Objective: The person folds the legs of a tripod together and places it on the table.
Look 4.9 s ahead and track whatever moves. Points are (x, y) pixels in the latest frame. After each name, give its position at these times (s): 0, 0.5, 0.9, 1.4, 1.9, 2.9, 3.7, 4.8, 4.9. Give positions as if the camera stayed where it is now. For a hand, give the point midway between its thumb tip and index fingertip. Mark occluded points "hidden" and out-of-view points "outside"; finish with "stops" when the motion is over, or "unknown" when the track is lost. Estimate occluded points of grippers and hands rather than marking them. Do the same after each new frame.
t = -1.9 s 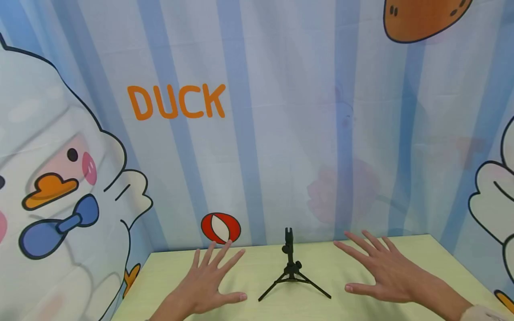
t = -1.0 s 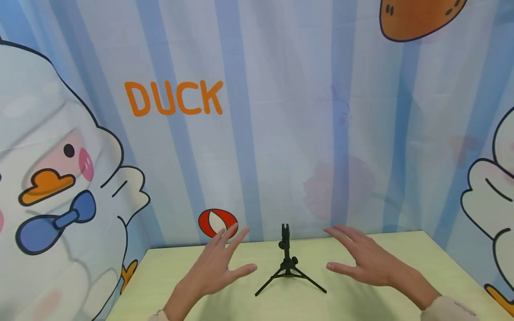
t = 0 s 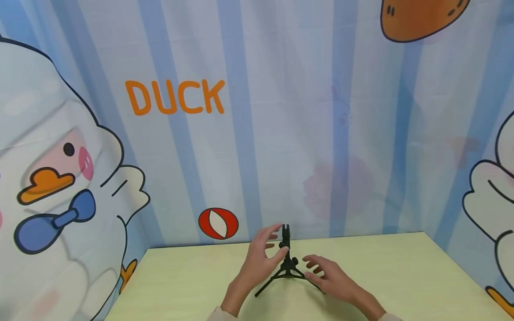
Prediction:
right hand: (298, 257) (296, 265) (296, 267) (298, 270) (298, 270) (298, 272) (295, 271) (291, 269) (291, 270)

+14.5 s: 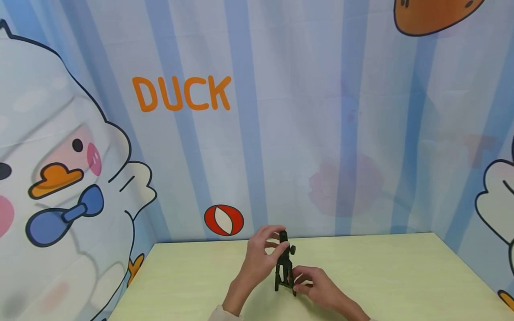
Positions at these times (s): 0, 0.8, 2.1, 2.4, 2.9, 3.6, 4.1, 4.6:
left hand: (285, 231) (284, 230) (284, 231) (288, 231) (289, 233) (286, 234) (275, 236) (264, 241)
right hand: (287, 274) (291, 265) (290, 272) (290, 268) (285, 272) (286, 272) (293, 271) (300, 266)

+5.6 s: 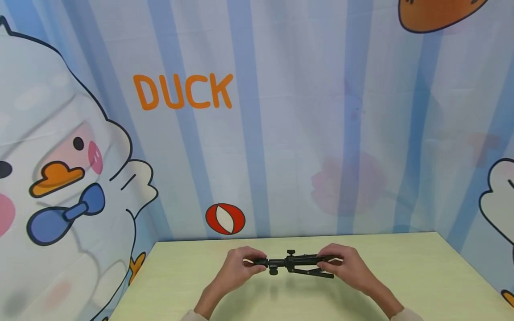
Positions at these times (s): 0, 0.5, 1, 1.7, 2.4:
small black tripod: (292, 262) (295, 269) (296, 273) stops
left hand: (265, 256) (271, 263) stops
right hand: (311, 255) (312, 259) (312, 263) stops

